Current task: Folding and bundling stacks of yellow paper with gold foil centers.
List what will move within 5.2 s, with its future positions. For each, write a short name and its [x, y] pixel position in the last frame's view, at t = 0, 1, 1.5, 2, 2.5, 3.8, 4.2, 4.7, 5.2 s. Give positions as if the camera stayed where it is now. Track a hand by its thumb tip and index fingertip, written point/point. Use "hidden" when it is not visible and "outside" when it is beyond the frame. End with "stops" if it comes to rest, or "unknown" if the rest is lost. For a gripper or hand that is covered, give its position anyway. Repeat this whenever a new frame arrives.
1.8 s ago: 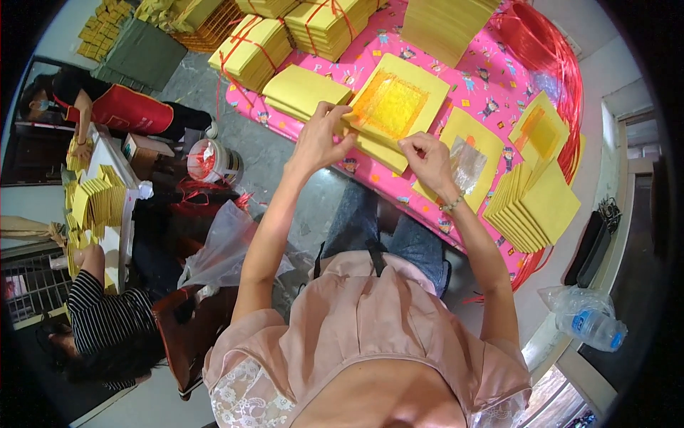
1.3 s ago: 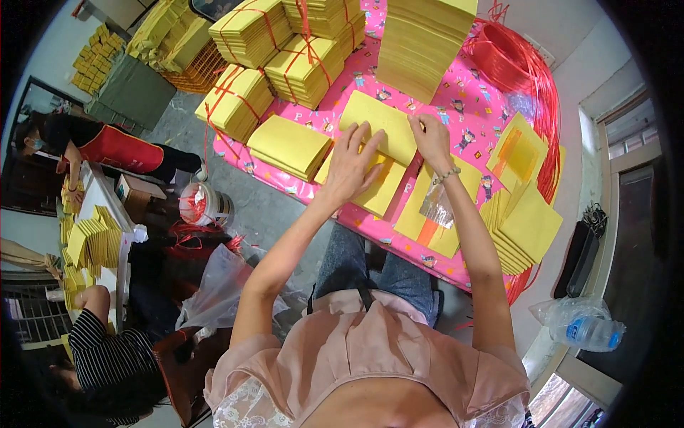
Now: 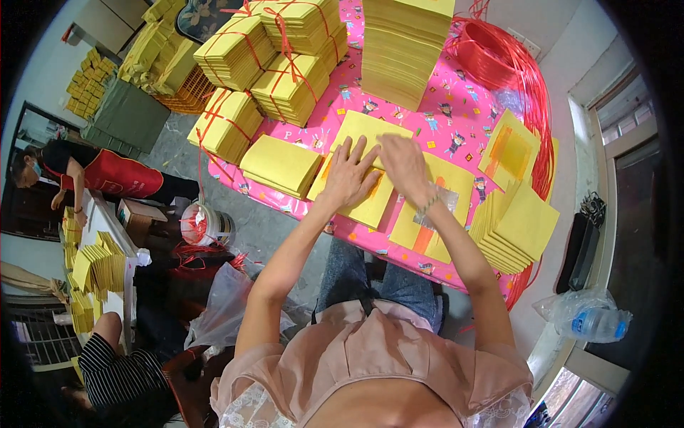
batch of yellow gold-foil paper: [371, 137] [375, 139] [372, 137] [281, 152] [286, 160] [277, 159] stops
batch of yellow gold-foil paper: hidden [340, 214] [340, 214] [340, 214] [340, 214] [335, 206] [342, 199] [352, 186] [369, 144]
left hand: [378, 173]/[377, 147] [358, 159]/[356, 133] [362, 145]/[332, 130] [267, 160]/[242, 152] [270, 167]/[244, 156] [314, 194]/[313, 173] [322, 199]/[327, 180] [352, 185]/[340, 153] [376, 174]/[375, 144]
right hand: [380, 153]/[384, 136] [377, 183]/[376, 158] [382, 167]/[382, 157] [374, 186]/[374, 171] [373, 202]/[374, 193] [371, 201]/[374, 202] [371, 200]/[373, 200] [382, 174]/[386, 178] [399, 122]/[403, 125]

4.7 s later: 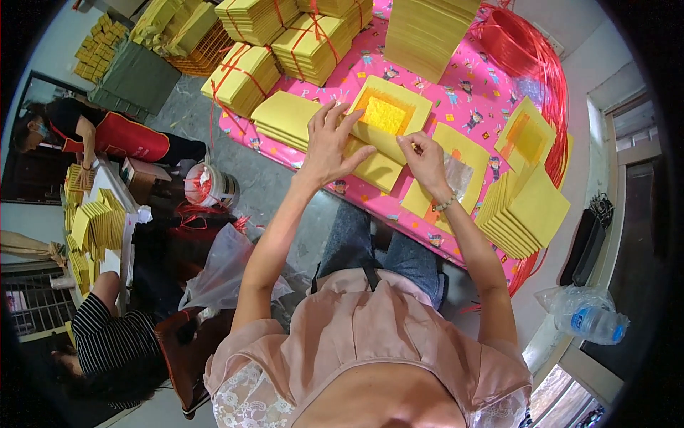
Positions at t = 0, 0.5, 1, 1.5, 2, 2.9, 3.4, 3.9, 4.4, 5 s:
batch of yellow gold-foil paper: [385, 121] [393, 100] [392, 99] [391, 100] [398, 97] [396, 103] [396, 105] [389, 101] [292, 107] [296, 118]
left hand: [369, 146]/[359, 112] [392, 139]/[394, 109] [395, 139]/[398, 110] [395, 140]/[397, 112] [393, 140]/[395, 113] [384, 135]/[382, 107] [378, 116]/[372, 93] [382, 106]/[347, 86] [280, 115]/[253, 102] [282, 124]/[257, 112]
right hand: [399, 139]/[402, 144] [419, 91]/[423, 96] [400, 95]/[405, 91] [399, 97]/[405, 91] [394, 140]/[401, 116] [384, 162]/[394, 128] [398, 139]/[398, 122] [396, 127]/[398, 115] [396, 144]/[399, 127] [391, 158]/[392, 147]

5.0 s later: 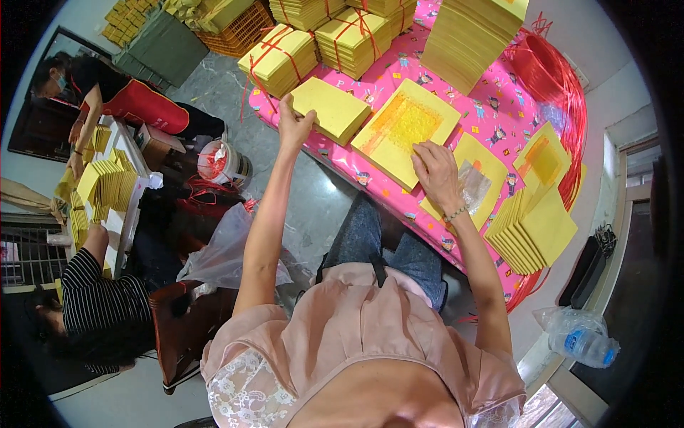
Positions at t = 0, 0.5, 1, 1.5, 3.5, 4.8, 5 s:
batch of yellow gold-foil paper: [407, 129] [407, 129] [406, 127] [407, 126] [418, 108] [424, 111] [424, 112]
left hand: [313, 110]/[288, 95] [317, 111]/[292, 94] [315, 121]/[309, 104] [311, 109]/[306, 95] [426, 142]/[432, 114] [410, 128]/[410, 103] [411, 127]/[411, 102]
right hand: [415, 158]/[418, 148] [405, 173]/[412, 158] [402, 175]/[406, 173] [409, 164]/[409, 165] [434, 98]/[433, 98] [416, 160]/[422, 133] [415, 160]/[421, 134]

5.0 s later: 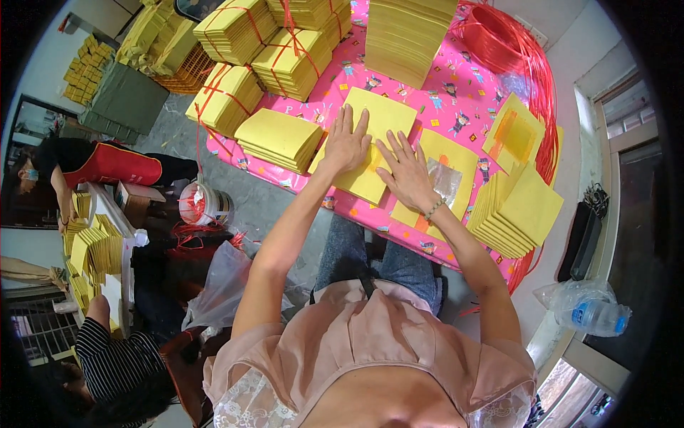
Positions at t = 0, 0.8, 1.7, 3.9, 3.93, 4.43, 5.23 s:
batch of yellow gold-foil paper: [378, 118] [381, 113] [268, 127] [275, 131] stops
batch of yellow gold-foil paper: hidden [352, 181] [352, 181] [334, 165] [335, 164] [341, 161] [343, 167]
left hand: [369, 136]/[363, 110] [362, 129]/[346, 99] [261, 133]/[229, 123] [269, 139]/[260, 124] [269, 138]/[259, 123] [306, 173]/[304, 161] [328, 183]/[322, 173]
right hand: [379, 170]/[379, 142] [391, 143]/[392, 133] [390, 164]/[391, 150] [375, 184]/[377, 182] [376, 182]/[377, 181] [378, 176]/[382, 179] [376, 181]/[379, 179]

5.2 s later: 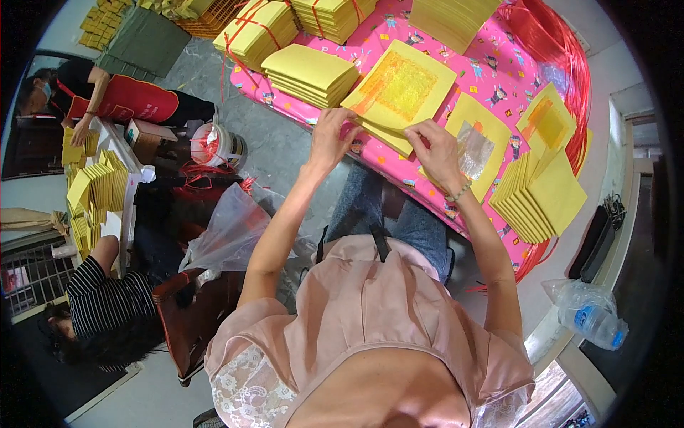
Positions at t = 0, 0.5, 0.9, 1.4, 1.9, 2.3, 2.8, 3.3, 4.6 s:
batch of yellow gold-foil paper: [400, 90] [399, 88] [399, 88] [402, 89] [407, 82] [413, 69] [410, 69] [410, 69] [416, 71]
left hand: [358, 128]/[353, 116] [349, 128]/[346, 118] [347, 127]/[343, 118] [365, 119]/[373, 101] [376, 112]/[383, 87] [408, 105]/[417, 77] [415, 105]/[420, 75] [417, 107]/[421, 77] [409, 107]/[408, 73]
right hand: [408, 133]/[411, 132] [402, 154]/[406, 137] [404, 147]/[411, 136] [406, 143]/[412, 136] [413, 120]/[418, 116] [440, 65]/[444, 66] [426, 60]/[429, 57] [424, 63]/[426, 57] [411, 128]/[423, 99]

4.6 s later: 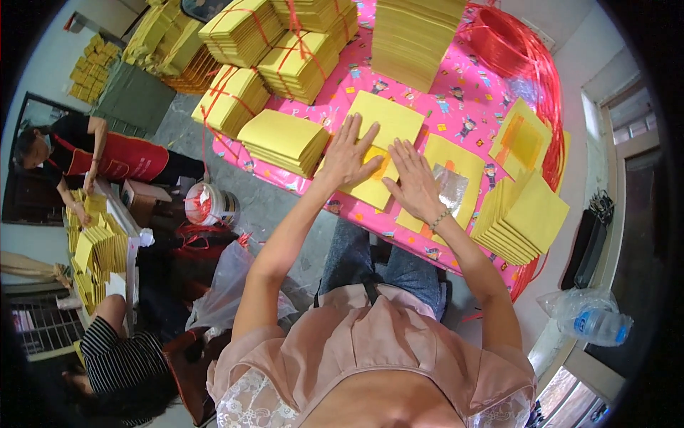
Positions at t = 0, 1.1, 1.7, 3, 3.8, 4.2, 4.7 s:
batch of yellow gold-foil paper: [384, 121] [376, 118] [284, 129] [278, 130] stops
batch of yellow gold-foil paper: [370, 179] [370, 179] [370, 179] [353, 164] [356, 159] [356, 156] [364, 144]
left hand: [382, 157]/[376, 123] [366, 123]/[323, 106] [270, 135]/[236, 127] [281, 153]/[273, 139] [335, 187]/[328, 176] [335, 186]/[327, 174] [360, 169]/[357, 142]
right hand: [385, 179]/[393, 147] [387, 153]/[388, 141] [393, 168]/[392, 156] [380, 188]/[384, 187] [382, 183]/[386, 184] [382, 181]/[386, 182] [399, 145]/[402, 150]

